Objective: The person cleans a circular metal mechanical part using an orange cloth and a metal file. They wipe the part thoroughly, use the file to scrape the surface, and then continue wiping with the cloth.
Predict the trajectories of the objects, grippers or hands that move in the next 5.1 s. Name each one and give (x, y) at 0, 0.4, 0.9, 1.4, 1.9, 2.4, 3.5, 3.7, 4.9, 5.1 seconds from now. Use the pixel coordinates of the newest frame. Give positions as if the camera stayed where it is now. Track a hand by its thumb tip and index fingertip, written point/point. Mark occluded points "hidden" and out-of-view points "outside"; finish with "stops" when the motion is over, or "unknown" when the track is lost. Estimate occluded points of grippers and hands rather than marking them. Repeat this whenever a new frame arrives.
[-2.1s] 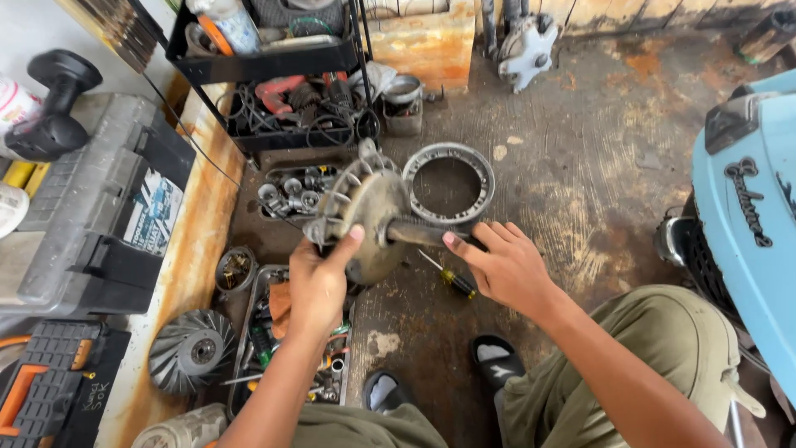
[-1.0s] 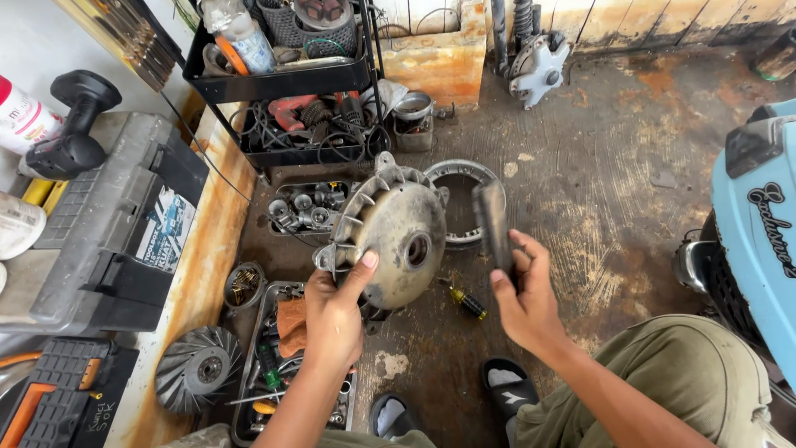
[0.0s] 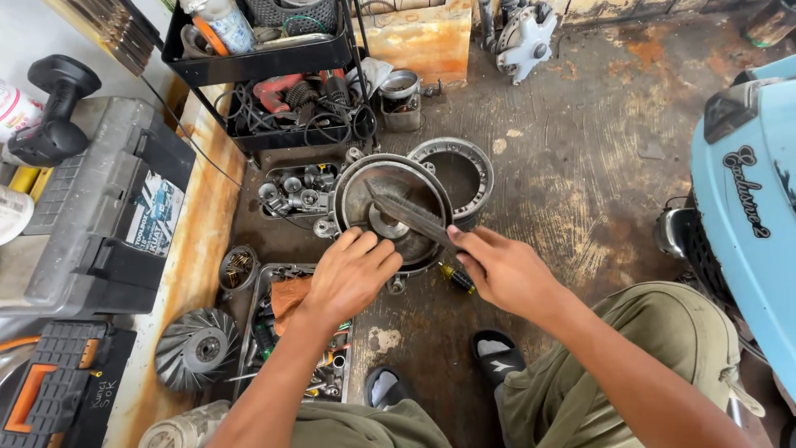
round finned metal brake drum: (391, 214) (392, 217) (374, 218) (362, 216) (364, 214) (359, 214) (376, 221) (375, 221) (369, 222) (366, 218)
wooden-handled wire brush: (420, 220) (461, 222) (527, 174) (457, 217) (449, 225) (419, 227) (495, 189) (491, 192) (488, 193) (478, 193)
left hand: (389, 251)/(389, 261) (397, 255)/(390, 263) (368, 239)/(359, 233) (326, 224)/(323, 227) (313, 220)/(321, 221) (326, 222)/(326, 228) (332, 229)/(332, 242) (335, 230)/(333, 239) (312, 223)/(311, 250) (319, 227)/(319, 245)
right hand: (465, 252)/(456, 237) (462, 236)/(459, 225) (525, 208)/(541, 187) (478, 258)/(482, 230) (472, 269)/(461, 228) (442, 272)/(429, 234) (501, 229)/(503, 198) (497, 237)/(498, 201) (494, 225)/(493, 198) (490, 227)/(487, 204)

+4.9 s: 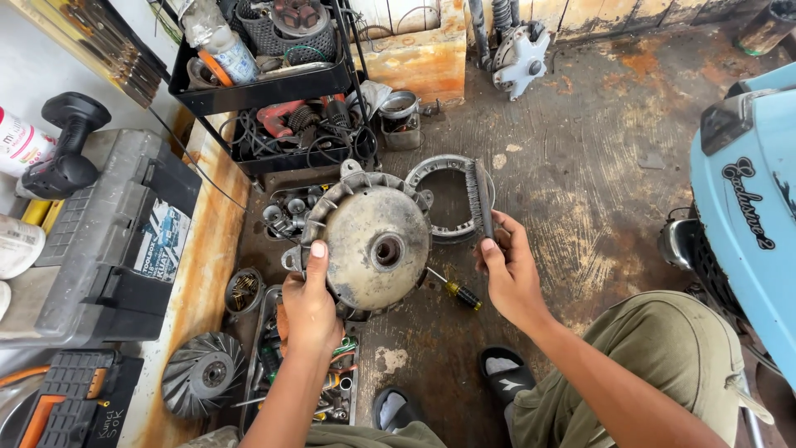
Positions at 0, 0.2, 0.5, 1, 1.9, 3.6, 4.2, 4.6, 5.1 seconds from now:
round finned metal brake drum: (369, 244) (366, 240) (371, 230) (427, 258) (445, 246) (223, 275) (302, 224) (415, 235) (412, 241)
wooden-handled wire brush: (481, 212) (473, 212) (480, 227) (520, 222) (565, 220) (437, 334) stops
orange cloth: (282, 324) (282, 324) (282, 324) (282, 324) (282, 324) (327, 313) (411, 217) (478, 242) (449, 240)
left hand: (314, 248)/(314, 273) (321, 251)/(322, 269) (378, 275)/(364, 272) (422, 314)/(424, 307) (366, 304)/(349, 241) (215, 303)/(179, 280) (276, 257)/(263, 243) (403, 276)/(392, 247) (398, 284)/(390, 234)
right hand: (491, 241)/(488, 216) (487, 244)/(483, 221) (492, 230)/(474, 230) (493, 251)/(493, 240) (522, 250)/(529, 234) (283, 333)/(285, 326) (425, 230)/(432, 203) (419, 273)/(414, 228) (423, 286)/(420, 234)

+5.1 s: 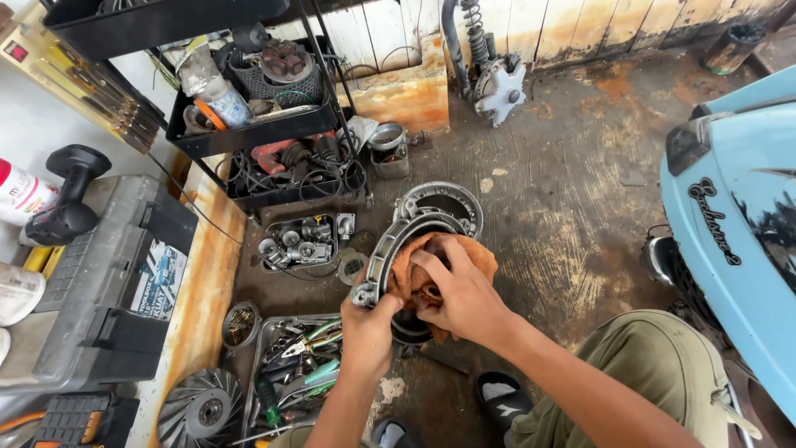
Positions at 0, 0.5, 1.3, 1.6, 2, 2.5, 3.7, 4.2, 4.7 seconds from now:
round finned metal brake drum: (408, 264) (399, 274) (391, 294) (395, 291) (393, 289) (391, 291) (359, 276) stops
orange cloth: (442, 261) (428, 274) (460, 271) (481, 249) (453, 250) (464, 249) (455, 294) (411, 270) (422, 276)
left hand: (395, 306)/(387, 258) (390, 316)/(377, 263) (341, 303)/(373, 297) (336, 305)/(376, 301) (335, 307)/(374, 297) (336, 304)/(371, 295) (332, 298)/(318, 261) (335, 313)/(317, 270) (333, 312)/(321, 269)
right hand: (420, 307)/(414, 257) (405, 308)/(408, 273) (477, 252)/(473, 240) (508, 223)/(499, 214) (470, 251)/(471, 214) (472, 259)/(470, 225) (475, 268)/(449, 248) (434, 298)/(396, 264) (409, 299)/(418, 256)

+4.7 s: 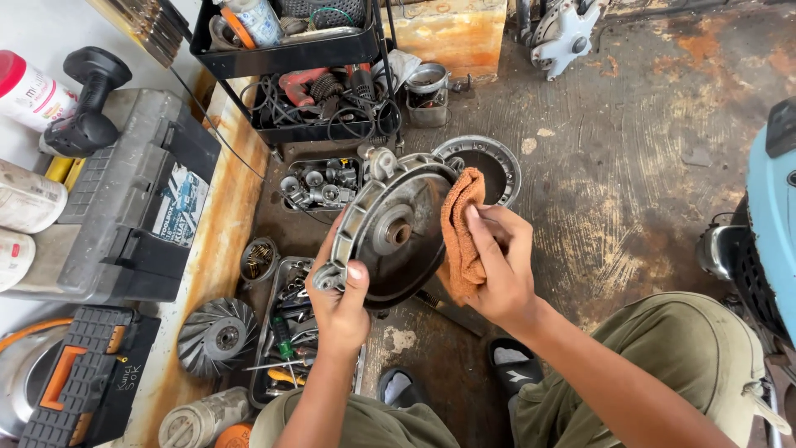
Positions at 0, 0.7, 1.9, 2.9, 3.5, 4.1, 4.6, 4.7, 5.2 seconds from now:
round finned metal brake drum: (391, 231) (394, 224) (380, 226) (365, 227) (368, 226) (398, 236) (392, 234) (394, 234) (387, 233)
orange cloth: (461, 234) (452, 251) (414, 274) (439, 248) (429, 261) (423, 294) (428, 273) (433, 272) (424, 271)
left hand: (360, 262)/(349, 212) (361, 256)/(346, 206) (320, 260)/(326, 236) (292, 251)/(326, 227) (300, 239)/(340, 224) (358, 238)/(357, 224) (351, 234)/(353, 215) (352, 235)/(354, 217) (339, 241)/(344, 226)
right hand: (439, 256)/(457, 211) (431, 279)/(414, 254) (402, 307)/(390, 283) (426, 284)/(415, 256) (448, 312)/(422, 267) (406, 298)/(421, 300) (429, 270)/(440, 279) (434, 267)/(442, 277) (409, 314)/(418, 274)

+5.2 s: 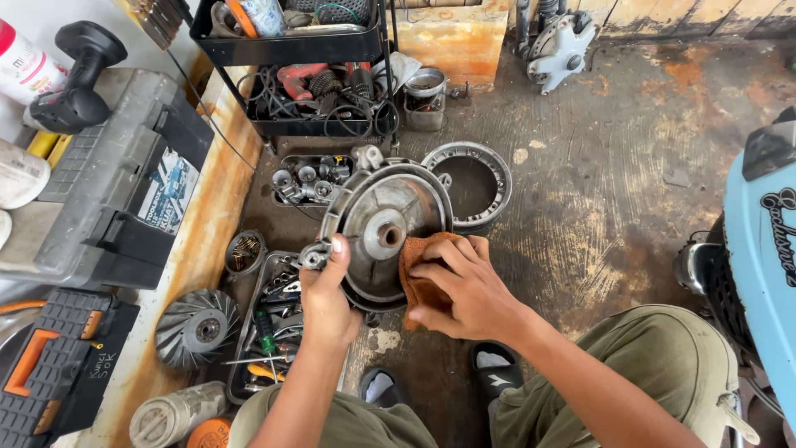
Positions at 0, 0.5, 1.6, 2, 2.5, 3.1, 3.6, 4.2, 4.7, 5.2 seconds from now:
round finned metal brake drum: (388, 234) (389, 233) (423, 254) (416, 249) (430, 258) (430, 250) (426, 267) (434, 254) (420, 249) (414, 243)
orange cloth: (423, 274) (453, 279) (443, 287) (481, 280) (504, 255) (500, 251) (481, 241) (532, 233) (507, 273) (516, 252)
left hand: (341, 239)/(346, 225) (334, 240)/(345, 236) (388, 250)/(383, 226) (369, 239)/(379, 235) (408, 261)/(411, 232) (407, 260)/(411, 238) (385, 259)/(402, 255) (357, 252)/(395, 244) (341, 250)/(382, 240) (343, 257)/(365, 235)
right hand: (405, 316)/(416, 277) (462, 260)/(451, 248) (438, 284)/(422, 253) (451, 257)/(460, 246) (434, 270)/(434, 236) (421, 270)/(422, 243) (463, 276)/(453, 277) (536, 212)/(525, 201) (518, 216)/(496, 209) (532, 207)/(527, 197)

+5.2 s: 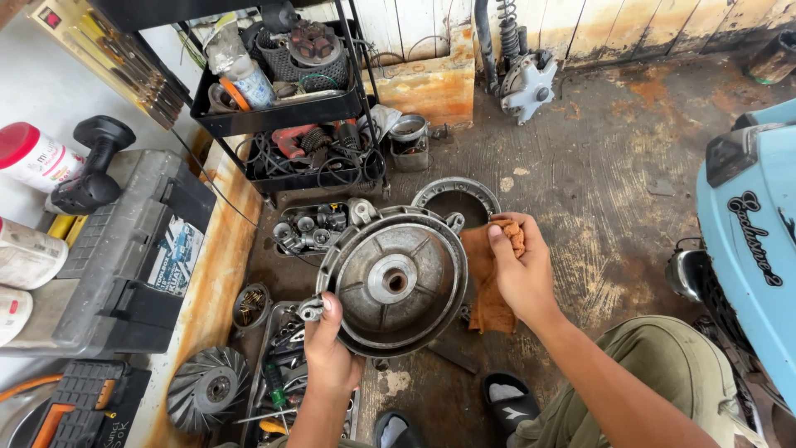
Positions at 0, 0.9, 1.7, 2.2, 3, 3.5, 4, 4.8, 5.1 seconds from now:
round finned metal brake drum: (393, 280) (414, 285) (413, 287) (400, 288) (399, 289) (398, 288) (398, 290) (390, 281) (379, 275)
orange cloth: (488, 276) (465, 348) (491, 334) (476, 320) (488, 301) (485, 298) (485, 301) (486, 291) (499, 255)
left hand: (326, 301)/(348, 278) (415, 334)/(418, 285) (332, 263)/(370, 269) (320, 294)/(361, 286) (309, 293)/(353, 292) (306, 290)/(351, 291) (305, 290)/(352, 294) (293, 294)/(337, 302) (284, 289)/(330, 296)
right hand: (495, 234)/(490, 225) (438, 276)/(433, 280) (473, 269)/(459, 251) (476, 262)/(481, 248) (482, 267)/(491, 251) (479, 266)/(488, 258) (475, 270)/(488, 251) (472, 253)/(479, 230) (516, 226)/(553, 204)

